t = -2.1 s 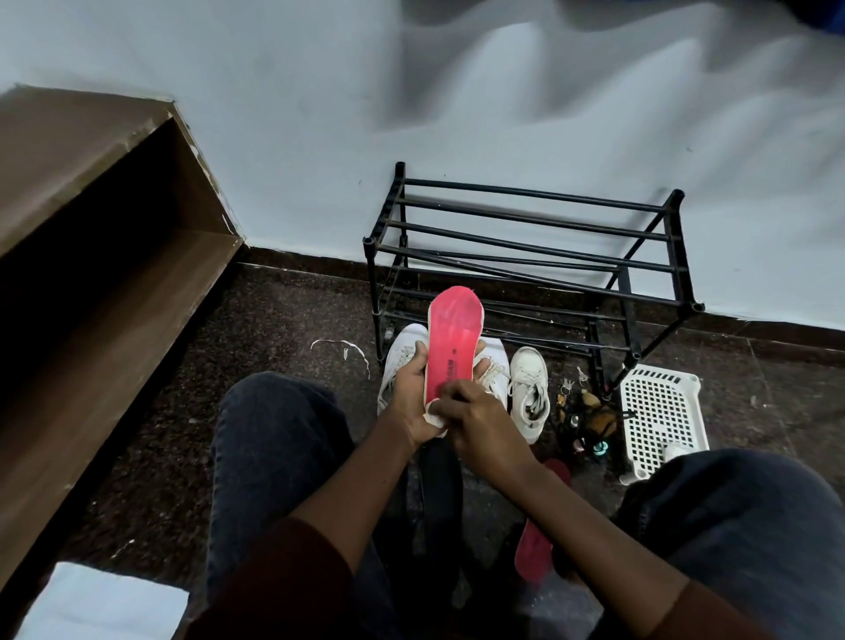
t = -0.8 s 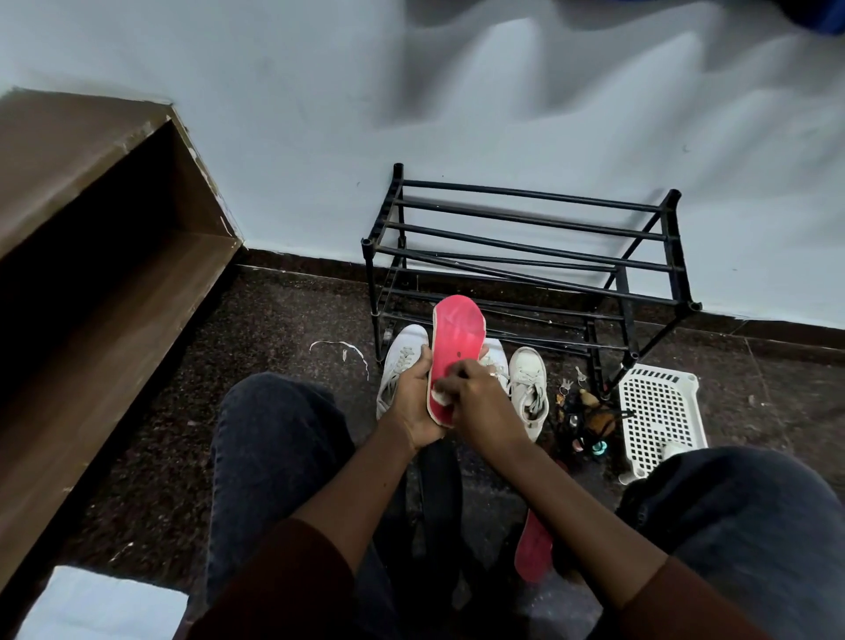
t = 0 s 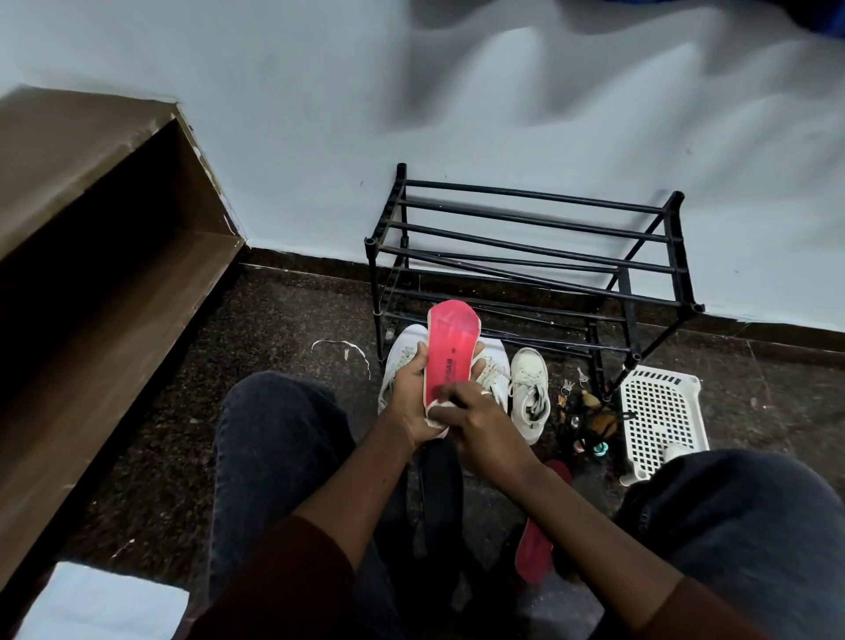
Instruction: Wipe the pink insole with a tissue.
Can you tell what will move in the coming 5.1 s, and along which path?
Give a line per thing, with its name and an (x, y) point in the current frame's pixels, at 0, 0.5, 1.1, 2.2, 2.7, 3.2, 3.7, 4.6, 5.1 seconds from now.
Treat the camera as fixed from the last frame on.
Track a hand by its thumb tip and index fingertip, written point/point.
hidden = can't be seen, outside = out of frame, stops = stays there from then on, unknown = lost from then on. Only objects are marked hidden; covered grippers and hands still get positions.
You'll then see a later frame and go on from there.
pink insole: (450, 356) (455, 353) (459, 357) (454, 351) (450, 358) (443, 367) (443, 377) (452, 389) (453, 395)
small crumpled white tissue: (437, 414) (431, 392) (468, 340) (454, 379) (463, 396) (447, 415) (460, 378) (432, 381) (434, 373)
left hand: (425, 343)/(472, 352) (430, 338)/(482, 353) (445, 351)/(482, 356) (433, 350)/(477, 356) (431, 342)/(470, 356) (428, 330)/(474, 342) (438, 333)/(479, 351) (453, 346)/(472, 358) (451, 339)/(469, 358)
right hand: (450, 431)/(431, 426) (442, 407)/(426, 398) (480, 341)/(476, 336) (471, 377)/(458, 365) (469, 402)/(458, 391) (456, 420)/(449, 411) (466, 378)/(456, 375) (443, 393)/(436, 387) (451, 374)/(433, 367)

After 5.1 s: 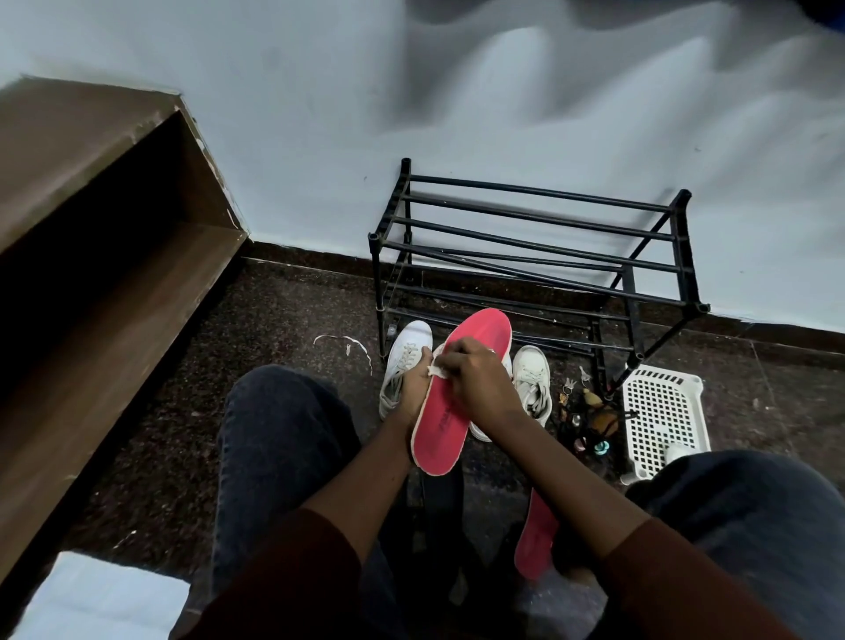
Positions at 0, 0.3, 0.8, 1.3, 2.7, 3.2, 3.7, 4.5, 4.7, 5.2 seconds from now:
pink insole: (456, 392) (453, 393) (458, 394) (452, 390) (451, 381) (449, 377) (452, 377) (454, 354) (446, 355) (457, 359)
small crumpled white tissue: (437, 369) (431, 397) (452, 341) (439, 395) (455, 377) (448, 384) (446, 379) (438, 368) (426, 409) (438, 349)
left hand: (455, 336)/(472, 355) (427, 350)/(480, 370) (469, 354)/(486, 357) (431, 343)/(487, 367) (427, 347)/(469, 364) (424, 344)/(466, 362) (433, 341)/(477, 355) (442, 335)/(479, 346) (415, 334)/(479, 352) (446, 335)/(473, 336)
right hand: (454, 371)/(436, 364) (443, 400)/(428, 395) (461, 354)/(457, 359) (444, 409)/(435, 403) (466, 395)/(460, 391) (453, 396)/(449, 391) (463, 387)/(448, 380) (454, 378)/(434, 366) (442, 418)/(421, 409) (452, 356)/(443, 355)

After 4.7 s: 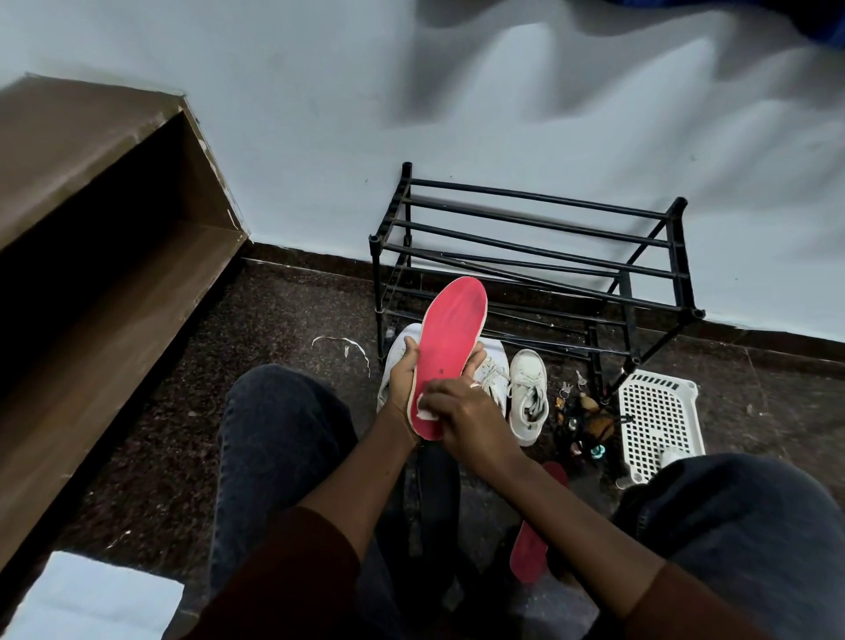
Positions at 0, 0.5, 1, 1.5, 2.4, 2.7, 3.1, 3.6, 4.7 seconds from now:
pink insole: (445, 356) (456, 360) (431, 347) (436, 352) (444, 347) (432, 347) (447, 359) (436, 354) (438, 358)
small crumpled white tissue: (425, 409) (438, 350) (411, 411) (412, 396) (446, 357) (428, 418) (443, 353) (413, 422) (414, 424)
left hand: (415, 335)/(478, 354) (446, 336)/(472, 338) (396, 331)/(458, 342) (422, 336)/(465, 346) (440, 339)/(472, 342) (416, 336)/(459, 341) (449, 343)/(476, 345) (411, 339)/(462, 349) (416, 340)/(463, 354)
right hand: (441, 418)/(420, 409) (452, 357)/(442, 356) (421, 424)/(408, 415) (424, 409)/(410, 402) (452, 360)/(449, 362) (443, 431)/(424, 416) (456, 357)/(445, 350) (434, 431)/(414, 421) (430, 426)/(409, 423)

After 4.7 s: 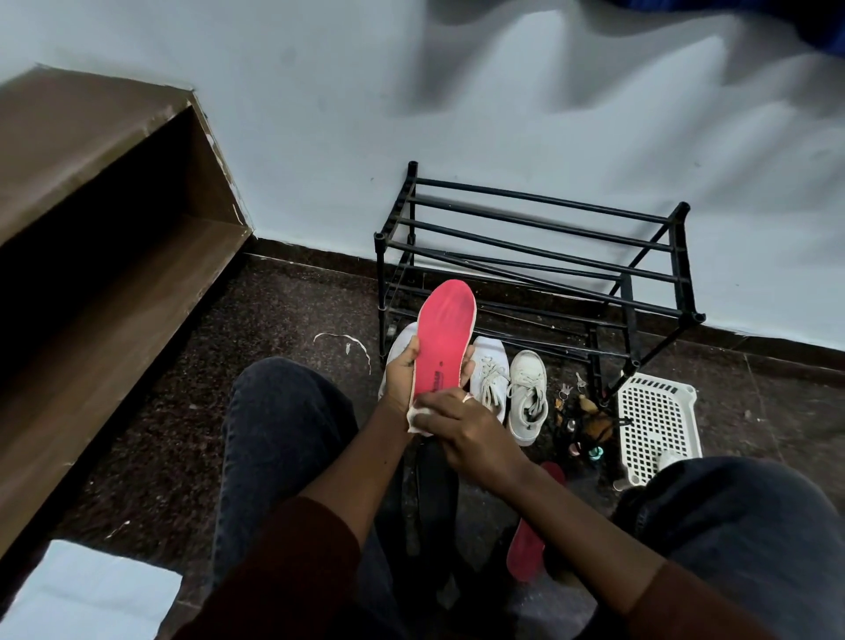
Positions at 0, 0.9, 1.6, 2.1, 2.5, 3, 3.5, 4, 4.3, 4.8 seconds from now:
pink insole: (441, 355) (446, 356) (437, 352) (442, 347) (440, 347) (444, 348) (445, 350) (442, 351) (438, 372) (445, 394)
small crumpled white tissue: (417, 418) (422, 401) (415, 390) (437, 363) (436, 380) (447, 372) (456, 372) (460, 394) (452, 410) (437, 380)
left hand: (419, 336)/(466, 352) (426, 338)/(474, 356) (418, 333)/(467, 351) (420, 331)/(473, 346) (416, 332)/(471, 346) (418, 336)/(473, 348) (419, 340)/(471, 350) (414, 339)/(466, 352) (420, 317)/(467, 334) (425, 329)/(477, 351)
right hand: (432, 421)/(412, 418) (433, 409)/(419, 406) (428, 399)/(416, 399) (447, 370)/(440, 376) (448, 386)/(433, 382) (456, 382)/(448, 381) (459, 378)/(456, 386) (463, 398)/(457, 388) (458, 417)/(449, 405) (444, 376)/(435, 368)

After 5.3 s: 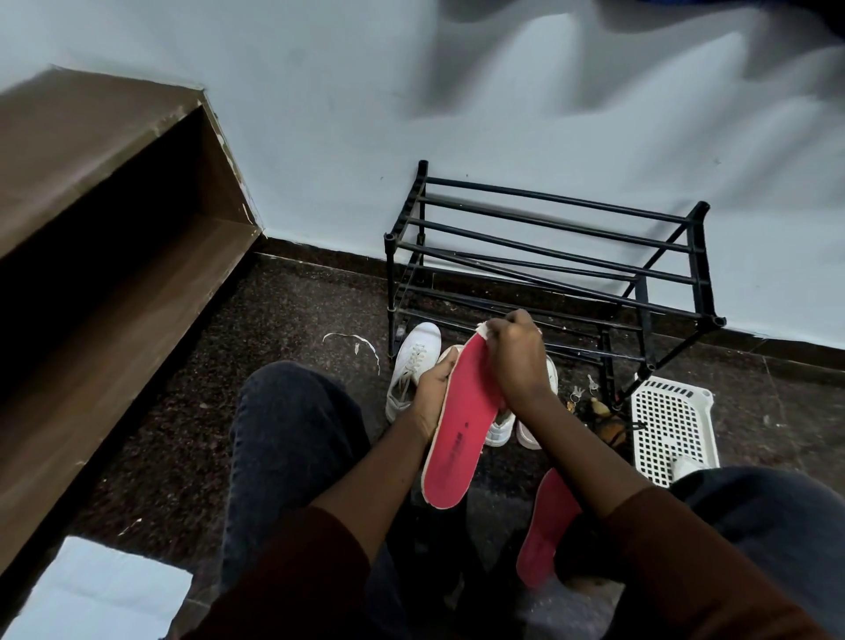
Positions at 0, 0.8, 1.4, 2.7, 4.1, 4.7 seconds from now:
small crumpled white tissue: (483, 330) (474, 350) (450, 397) (487, 334) (449, 378) (468, 339)
left hand: (456, 354)/(499, 362) (455, 350)/(491, 366) (444, 349)/(481, 373) (440, 351)/(480, 366) (429, 342)/(481, 369) (449, 350)/(490, 362)
right hand: (496, 335)/(488, 331) (484, 352)/(485, 350) (457, 401)/(451, 393) (500, 340)/(493, 344) (463, 388)/(444, 378) (483, 350)/(474, 345)

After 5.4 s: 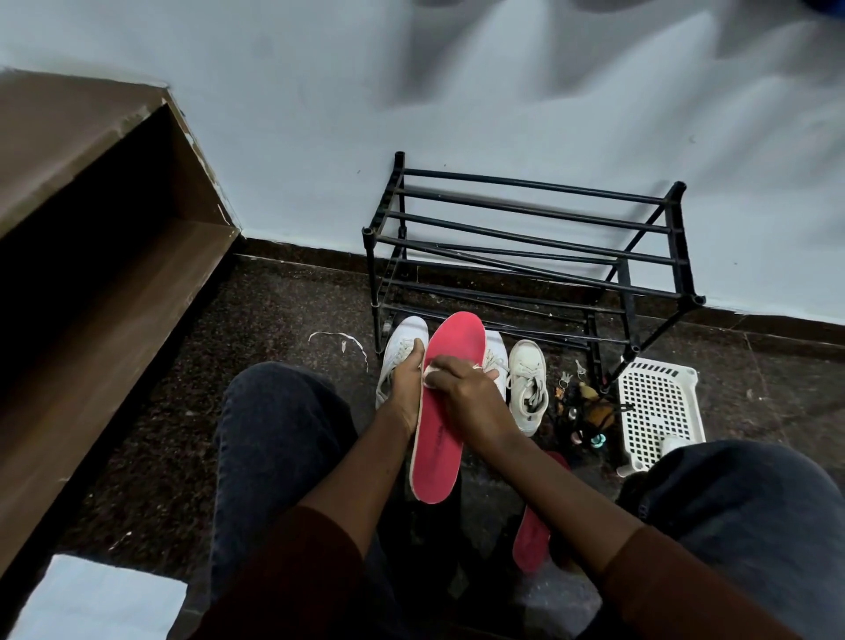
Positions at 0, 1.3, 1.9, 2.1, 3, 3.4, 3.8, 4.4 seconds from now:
small crumpled white tissue: (430, 377) (477, 337) (432, 386) (443, 360) (461, 339) (445, 366) (445, 365) (437, 380)
left hand: (426, 339)/(478, 361) (452, 350)/(490, 363) (439, 353)/(476, 372) (442, 360)/(466, 364) (444, 352)/(473, 360) (436, 353)/(470, 360) stops
right hand: (440, 396)/(428, 388) (488, 349)/(477, 349) (451, 396)/(430, 391) (452, 371)/(447, 372) (471, 350)/(468, 355) (457, 364)/(443, 361) (455, 378)/(449, 380) (451, 387)/(431, 381)

